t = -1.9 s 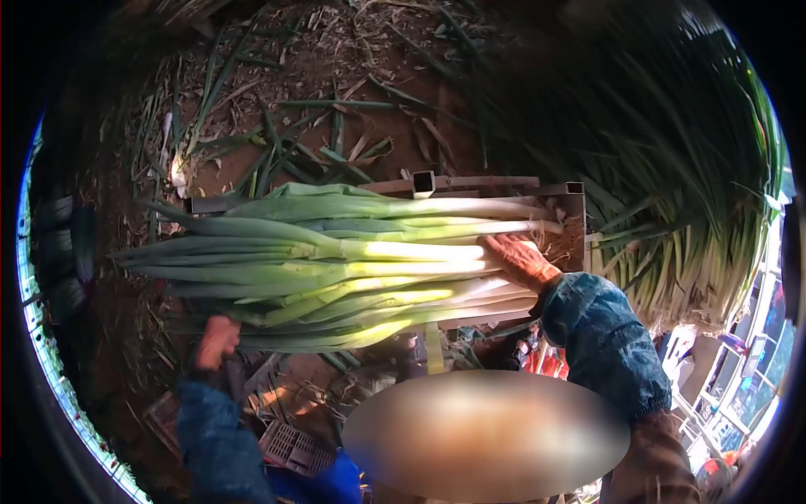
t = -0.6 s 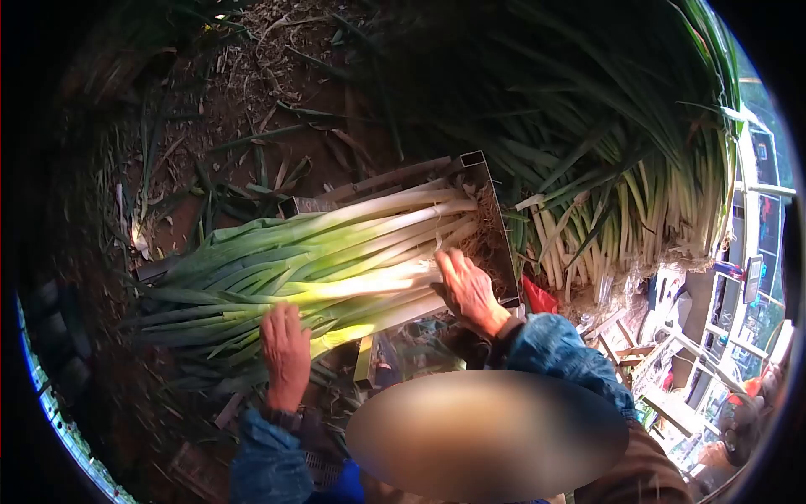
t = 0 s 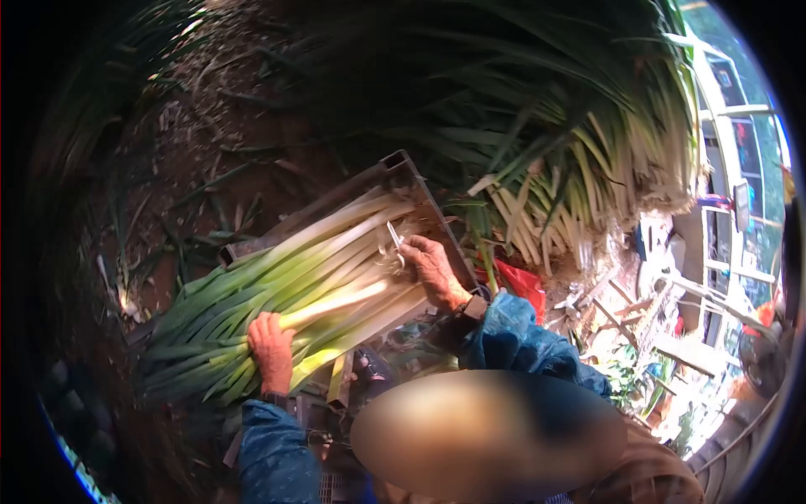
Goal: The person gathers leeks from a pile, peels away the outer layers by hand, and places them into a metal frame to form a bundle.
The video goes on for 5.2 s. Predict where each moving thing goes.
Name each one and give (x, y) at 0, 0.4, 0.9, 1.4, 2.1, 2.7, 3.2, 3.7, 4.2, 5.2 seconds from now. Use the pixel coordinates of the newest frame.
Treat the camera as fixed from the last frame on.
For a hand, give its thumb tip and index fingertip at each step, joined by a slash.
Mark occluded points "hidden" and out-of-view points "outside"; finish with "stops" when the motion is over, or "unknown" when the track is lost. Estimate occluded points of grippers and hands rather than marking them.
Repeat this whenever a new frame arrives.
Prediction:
pair of leeks: hidden (493, 191) (493, 191) (511, 200) (639, 308) outside (297, 356) (306, 352) stops
bunch of three leeks: hidden hidden hidden hidden hidden hidden hidden (474, 261) (486, 241) (503, 236)
left hand: (290, 334)/(275, 316) (282, 324)/(273, 310) (293, 312)/(277, 297) (298, 314)/(285, 294) (613, 300)/(623, 308) outside/(155, 462) (291, 368)/(261, 351) (295, 369)/(269, 347) stops
right hand: (393, 253)/(390, 259) (536, 348)/(535, 331) (520, 247)/(532, 238) (538, 271)/(543, 262) (675, 458)/(671, 443) (537, 396)/(534, 364) (407, 310)/(394, 295) (502, 312)/(505, 307) (519, 290)/(522, 279) (532, 266)/(527, 262)

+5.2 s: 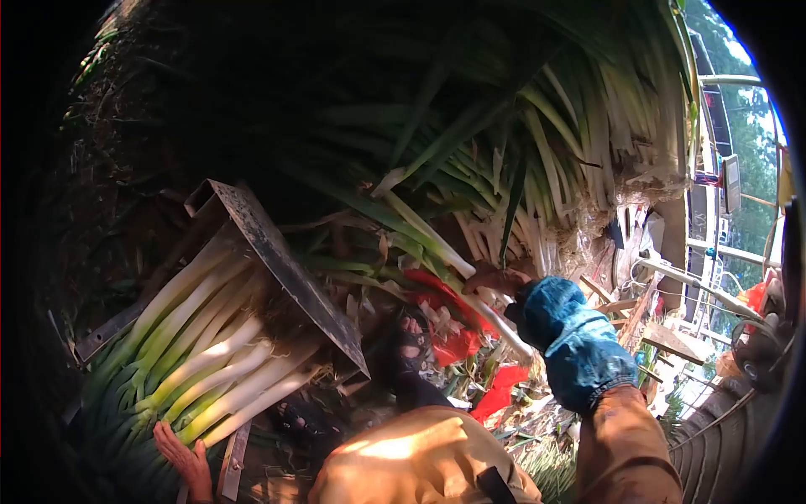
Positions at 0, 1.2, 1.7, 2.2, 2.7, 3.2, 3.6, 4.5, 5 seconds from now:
bunch of three leeks: (428, 252) (512, 409) (559, 445) (600, 447) (624, 435) (659, 436) (638, 471) (633, 458) hidden
left hand: (195, 443)/(162, 422) outside outside (594, 443)/(571, 438) (590, 368)/(590, 361) (581, 356)/(577, 308) (681, 270)/(661, 295) (567, 437)/(520, 435) unknown
right hand: (470, 292)/(465, 283) (593, 463)/(567, 462) outside/(569, 500) outside/(636, 490) outside/(665, 485) outside/(671, 486) outside outside unknown

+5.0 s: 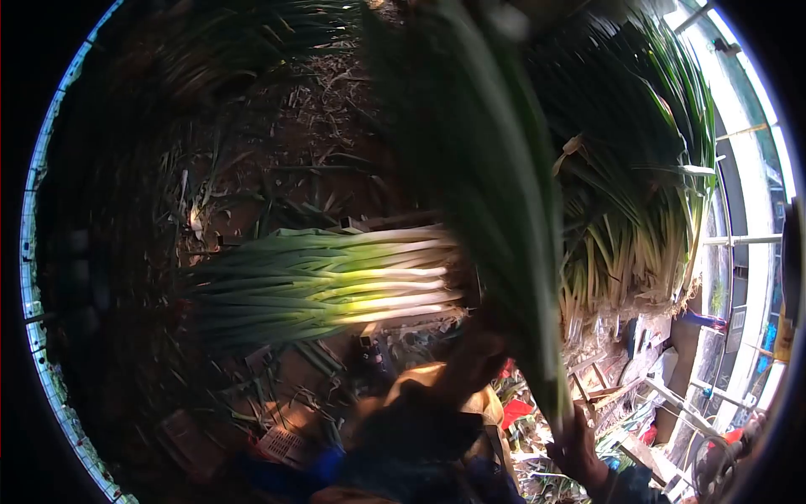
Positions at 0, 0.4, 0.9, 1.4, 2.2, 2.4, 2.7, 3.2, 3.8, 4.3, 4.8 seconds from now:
bunch of three leeks: (529, 321) (332, 275) (342, 264) (343, 247) (344, 259) (341, 255) (338, 259) (348, 257) stops
long pale leek leaf: hidden hidden hidden hidden hidden hidden hidden hidden hidden (679, 206) (612, 235)
left hand: (492, 343)/(509, 298) (289, 326)/(287, 317) (345, 271)/(340, 256) (346, 253)/(336, 236) (345, 284)/(343, 248) (340, 269)/(333, 247) (342, 264)/(333, 246) (269, 268)/(256, 254) (395, 296)/(383, 270) unknown
right hand: (544, 448)/(571, 403) (402, 271)/(392, 252) (411, 266)/(414, 255) (426, 243)/(422, 226) (421, 247)/(428, 247) (420, 246)/(428, 248) (382, 258)/(388, 235) (382, 258)/(388, 235) (628, 289)/(646, 284) unknown

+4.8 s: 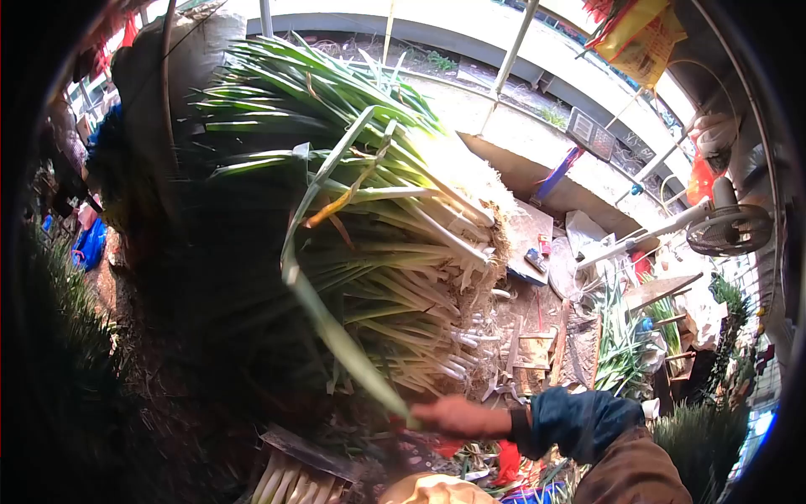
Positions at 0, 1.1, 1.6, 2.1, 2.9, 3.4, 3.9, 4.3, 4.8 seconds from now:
bunch of thick rooted leeks: (405, 170) (405, 170) (404, 165) (403, 160) (398, 210) (394, 221) (392, 241) (391, 249) (390, 270)
long wilted leek leaf: hidden hidden hidden hidden (332, 111) (303, 149) (310, 164) (309, 187) (309, 220)
long pale leek leaf: (340, 340) (266, 402) hidden hidden hidden hidden hidden hidden hidden
left hand: outside/(345, 497) (358, 452)/(362, 443) unknown
right hand: (422, 424)/(418, 420) (432, 199)/(436, 185) unknown

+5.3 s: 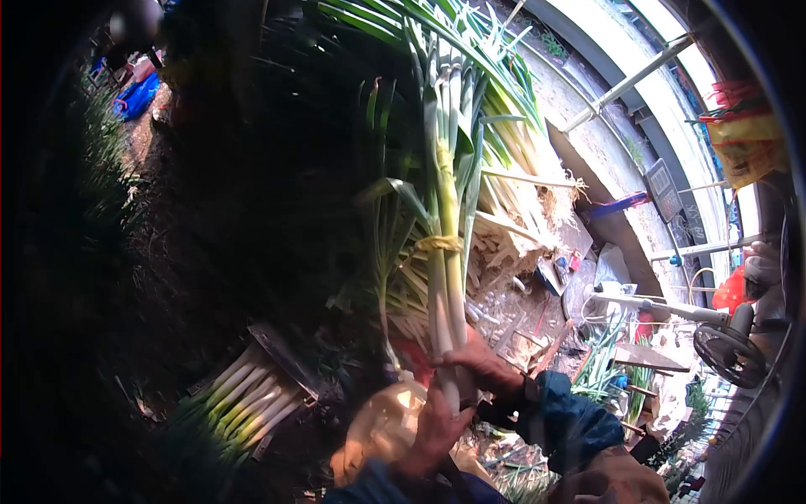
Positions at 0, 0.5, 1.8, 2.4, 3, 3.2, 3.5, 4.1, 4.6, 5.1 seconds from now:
bunch of thick rooted leeks: (445, 239) (477, 230) (481, 219) (495, 227) (497, 230) (507, 237) (510, 253) (495, 252) (494, 237) (493, 263)
broken leafless leek stalk: (440, 321) (483, 319) (468, 313) (487, 311) (500, 321) (511, 323) (522, 311) (526, 315) (530, 298) hidden
long wilted leek leaf: (397, 189) (423, 205) (330, 266) (373, 400) hidden hidden hidden hidden hidden hidden
left hand: (472, 409)/(443, 375) (472, 425)/(476, 414) (425, 272)/(428, 272) (364, 427)/(359, 420) (484, 291)/(501, 294) (505, 297)/(516, 295) (503, 296)/(506, 292) (491, 314)/(491, 288) (497, 321)/(507, 309) (500, 320)/(509, 306)
right hand: (437, 363)/(436, 328) (487, 350)/(467, 324) (489, 360)/(473, 333) (497, 339)/(489, 314) (511, 357)/(492, 336) (516, 374)/(527, 328) (533, 369)/(520, 338) (534, 357)/(517, 344) (534, 357)/(526, 351) (543, 411)/(556, 381)

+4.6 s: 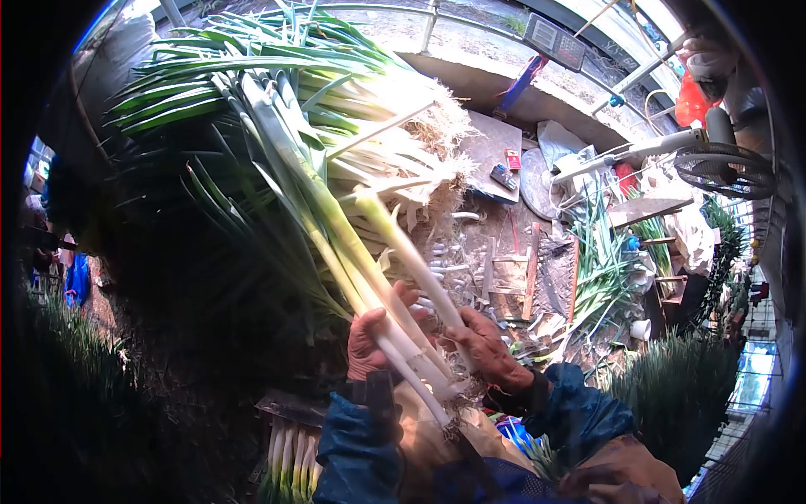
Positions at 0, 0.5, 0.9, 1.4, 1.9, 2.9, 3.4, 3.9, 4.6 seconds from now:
bunch of thick rooted leeks: (334, 233) (346, 259) (359, 265) (357, 262) (338, 259) (344, 389) outside (292, 499) outside
left hand: (381, 315)/(402, 287) (383, 312)/(399, 285) (396, 318)/(410, 294) (391, 327)/(409, 300) (379, 337)/(400, 309) (315, 466)/(316, 434) outside (309, 497)/(301, 495) outside
right hand: (451, 326)/(445, 319) (502, 372)/(506, 329) (506, 462)/(499, 459) (453, 368)/(443, 371) (528, 409)/(511, 396) (479, 449)/(469, 436) outside (305, 467)/(296, 465) (268, 459)/(260, 456)

